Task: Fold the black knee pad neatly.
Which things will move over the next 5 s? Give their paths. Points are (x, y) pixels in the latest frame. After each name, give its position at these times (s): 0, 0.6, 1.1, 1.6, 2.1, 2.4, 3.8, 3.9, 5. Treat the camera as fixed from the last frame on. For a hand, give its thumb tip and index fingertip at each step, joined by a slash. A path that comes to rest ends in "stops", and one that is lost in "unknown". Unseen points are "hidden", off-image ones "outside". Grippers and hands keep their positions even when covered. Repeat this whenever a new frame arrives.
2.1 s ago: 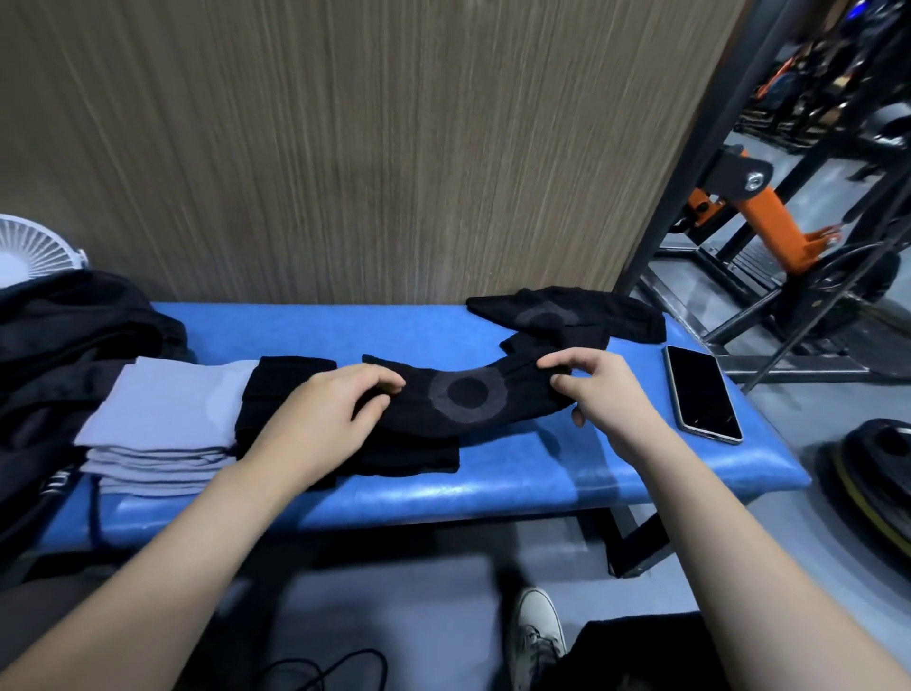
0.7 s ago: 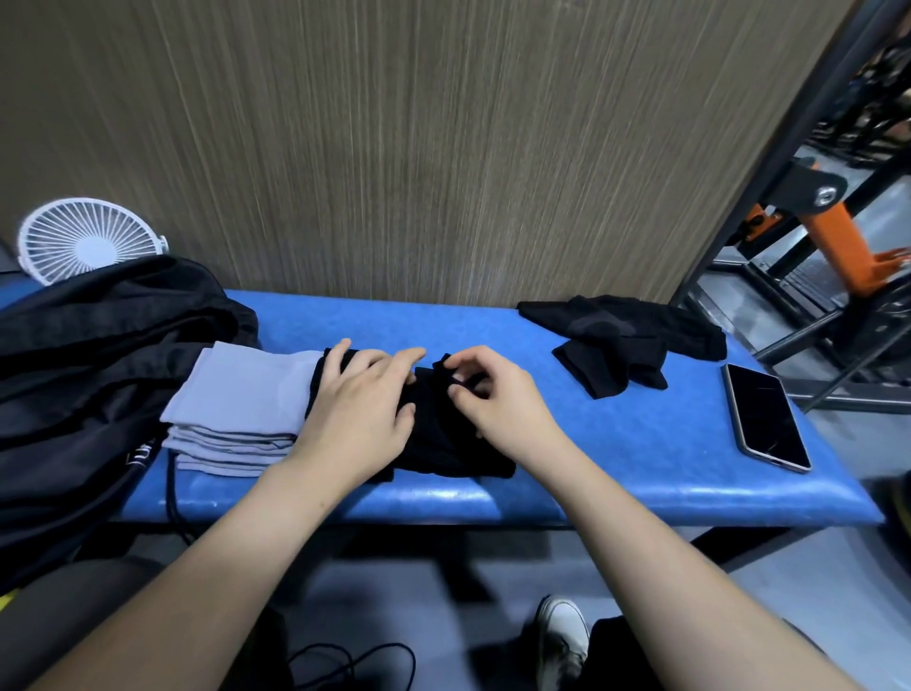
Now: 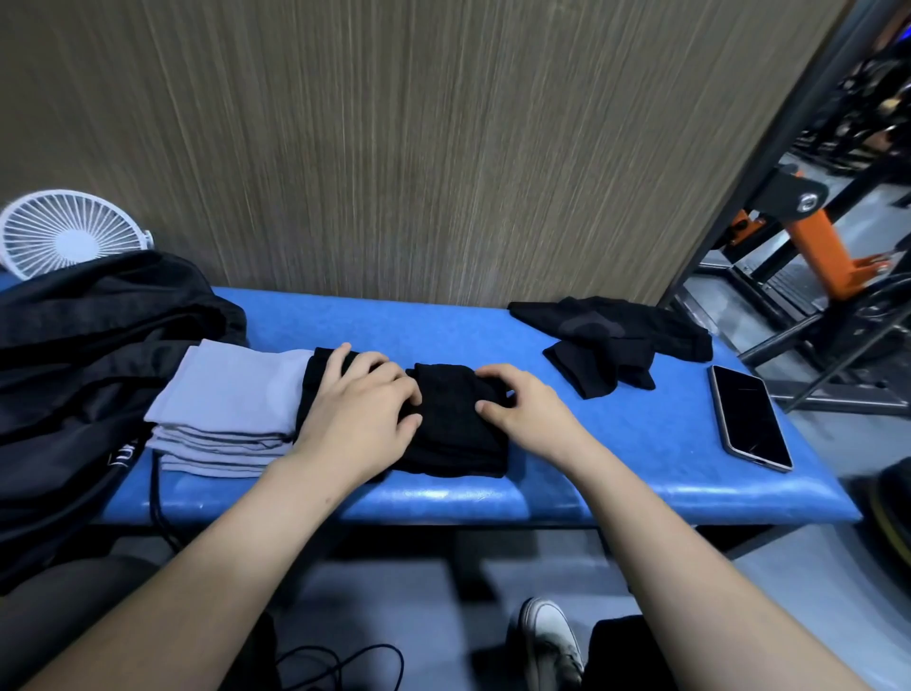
black knee pad with grey ring: (450, 413) (454, 413) (462, 410) (465, 408) (465, 412) (475, 408) stops
black knee pad with grey ring: (598, 360) (598, 360) (598, 360) (598, 360) (598, 360) (598, 360) (602, 348) (604, 345) (638, 333)
left hand: (420, 410)/(418, 397) (424, 397)/(435, 369) (433, 409)/(448, 382) (440, 413)/(447, 364) (440, 413)/(442, 363) (444, 398)/(446, 358) (593, 427)/(563, 343) (599, 429)/(566, 347) (552, 369)/(558, 355)
right hand: (478, 406)/(475, 376) (477, 399)/(472, 368) (473, 403)/(467, 372) (459, 418)/(464, 365) (456, 429)/(464, 375) (503, 410)/(507, 375) (648, 342)/(642, 334) (652, 342)/(648, 332) (751, 343)/(738, 313)

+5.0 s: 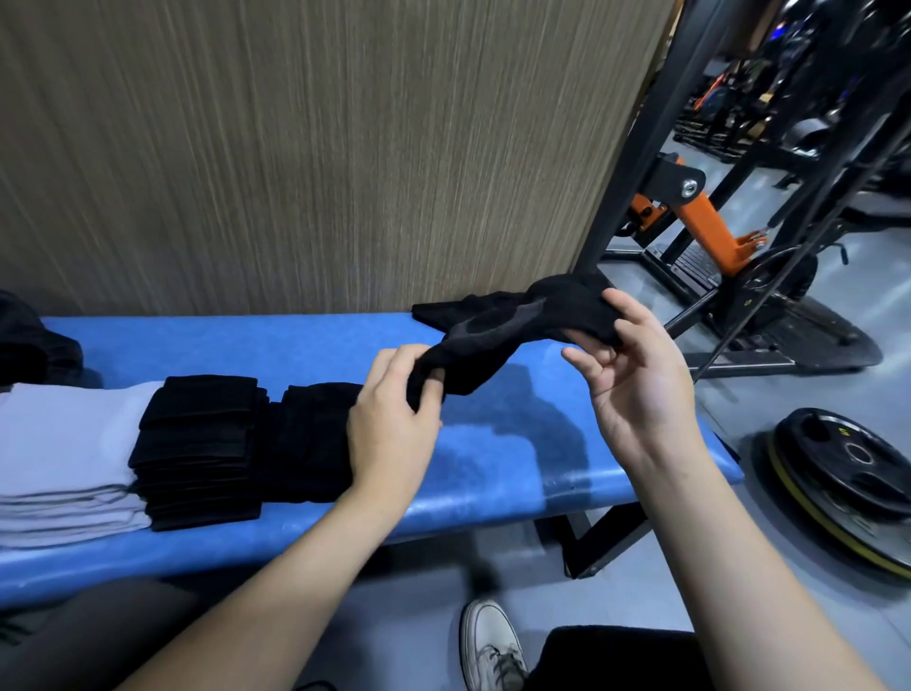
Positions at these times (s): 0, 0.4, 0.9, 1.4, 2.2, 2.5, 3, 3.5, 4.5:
black knee pad with grey ring: (505, 328) (498, 335) (490, 347) (506, 363) (499, 430) (500, 430) (514, 426) (494, 431) (476, 428)
left hand: (430, 373)/(434, 358) (396, 356)/(419, 333) (409, 365)/(412, 351) (434, 400)/(424, 399) (446, 428)/(442, 390) (444, 434)/(440, 397) (455, 438)/(451, 405) (459, 440)/(447, 392) (470, 447)/(451, 408)
right hand: (614, 327)/(598, 299) (620, 348)/(595, 328) (590, 365)/(583, 340) (619, 385)/(596, 336) (545, 439)/(548, 398) (564, 430)/(582, 394) (618, 414)/(598, 384) (543, 406)/(519, 381) (507, 432)/(498, 407)

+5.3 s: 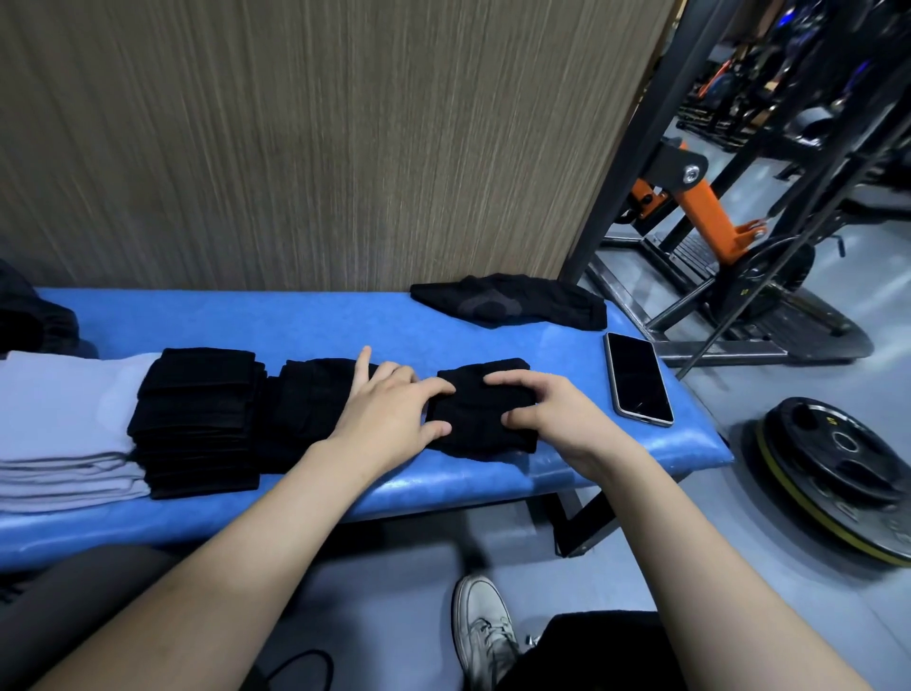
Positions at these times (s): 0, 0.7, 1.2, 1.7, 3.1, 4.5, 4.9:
black knee pad with grey ring: (481, 407) (475, 370) (363, 352) (287, 386) (351, 389) stops
black knee pad with grey ring: (487, 302) (487, 302) (487, 302) (487, 302) (487, 302) (492, 326) (487, 406)
left hand: (454, 416)/(454, 378) (447, 377)/(452, 335) (351, 356)/(357, 329) (295, 372)/(307, 352) (400, 323)/(403, 287) (488, 315)/(492, 314) (455, 391)/(472, 370)
right hand: (506, 421)/(485, 381) (502, 385)/(485, 337) (420, 360)/(413, 318) (373, 386)/(362, 359) (482, 351)/(488, 328) (534, 329)/(543, 321) (526, 454)/(521, 433)

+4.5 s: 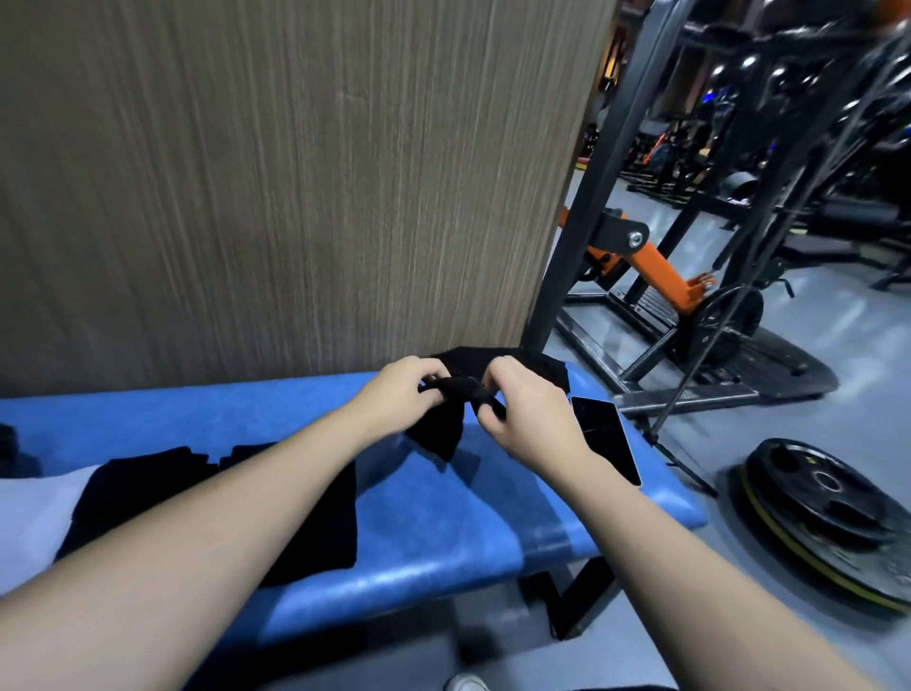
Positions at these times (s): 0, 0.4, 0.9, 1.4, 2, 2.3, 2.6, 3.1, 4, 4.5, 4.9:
black knee pad with grey ring: (448, 406) (450, 488) (468, 485) (477, 486) (486, 487) (482, 488) (486, 480) (462, 469) (403, 478) (415, 465) (417, 463)
left hand: (445, 395)/(448, 394) (416, 476)/(432, 453) (434, 511)/(430, 484) (436, 482)/(433, 472) (449, 498)/(455, 465) (447, 500)/(451, 467) (447, 500)/(450, 466) (435, 487)/(432, 453) (388, 474)/(387, 439) (392, 467)/(386, 442) (393, 464)/(387, 454)
right hand: (489, 407)/(496, 399) (492, 538)/(486, 515) (522, 510)/(521, 488) (532, 497)/(554, 477) (545, 511)/(547, 466) (543, 511)/(533, 475) (553, 479)/(545, 455) (496, 455)/(480, 416) (420, 459)/(407, 438) (428, 502)/(420, 445) (455, 471)/(453, 442)

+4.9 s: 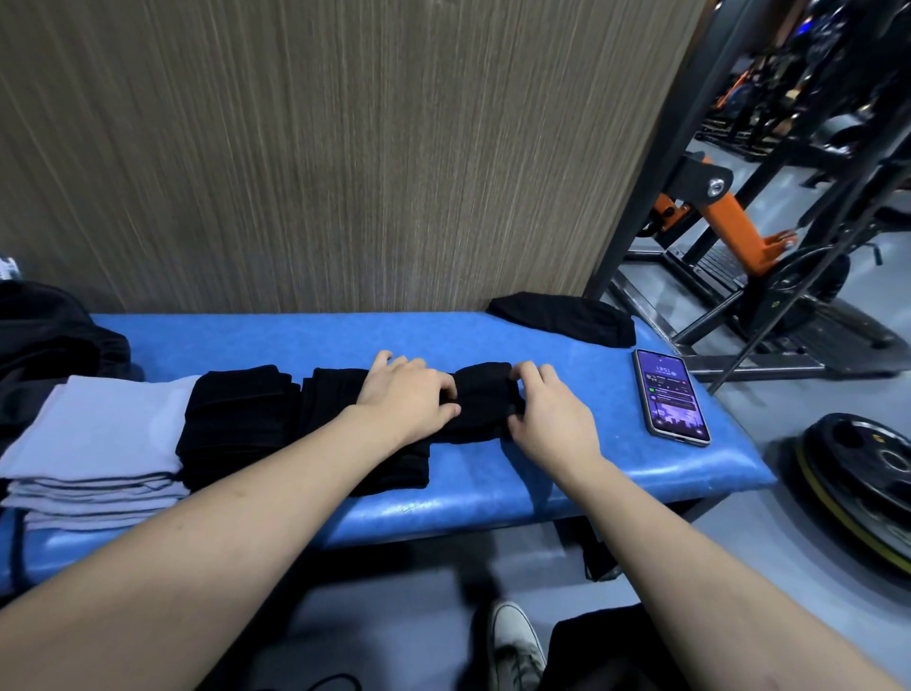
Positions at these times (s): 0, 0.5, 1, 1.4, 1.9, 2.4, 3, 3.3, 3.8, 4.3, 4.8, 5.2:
black knee pad with grey ring: (480, 402) (481, 406) (485, 413) (506, 414) (426, 384) (365, 411) (374, 435) stops
black knee pad with grey ring: (564, 318) (564, 318) (564, 318) (564, 318) (564, 318) (564, 318) (564, 318) (564, 318) (554, 313) (544, 323) (525, 386) (534, 389)
left hand: (461, 398)/(453, 390) (462, 403)/(452, 390) (472, 422)/(463, 387) (492, 397)/(511, 376) (382, 376)/(402, 355) (316, 403)/(334, 380) (373, 342)/(378, 319) (474, 309)/(474, 271) (518, 311)/(508, 290) (499, 314)/(510, 297) (455, 372)/(473, 363) (472, 368)/(486, 367)
right hand: (521, 410)/(519, 383) (517, 415)/(501, 398) (509, 427)/(512, 397) (554, 424)/(545, 395) (457, 398)/(450, 363) (393, 421)/(389, 397) (463, 387)/(465, 371) (553, 352)/(560, 331) (594, 320)/(610, 308) (598, 330)/(583, 303) (595, 398)/(583, 372) (592, 395)/(589, 373)

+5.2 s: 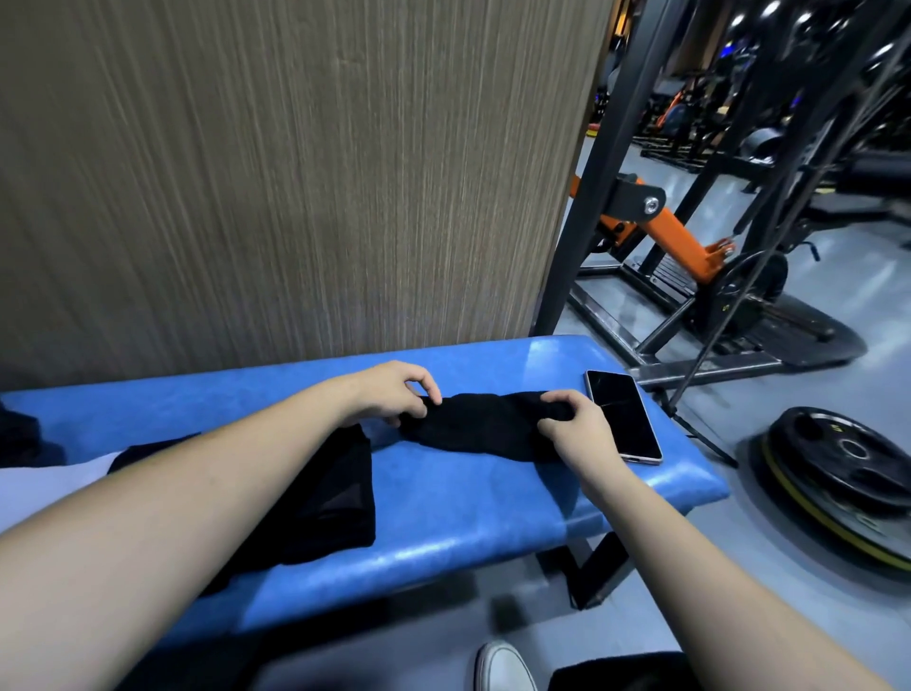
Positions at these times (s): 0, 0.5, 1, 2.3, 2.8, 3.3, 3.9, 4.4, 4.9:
black knee pad with grey ring: (484, 425) (483, 412) (476, 421) (409, 422) (424, 413) (409, 389) (270, 450) (294, 470) (303, 473)
left hand: (418, 409)/(433, 407) (437, 416)/(445, 399) (427, 391)/(413, 381) (413, 364)/(424, 373) (405, 394)/(424, 369) (389, 376)/(403, 355) (234, 445)/(255, 402) (263, 462)/(277, 432) (273, 468)/(293, 432)
right hand: (543, 424)/(538, 402) (542, 396)/(523, 381) (564, 409)/(546, 391) (414, 429)/(424, 377) (465, 406)/(470, 371) (436, 404)/(433, 368) (316, 452)/(311, 413) (338, 473)/(335, 441) (335, 485)/(334, 446)

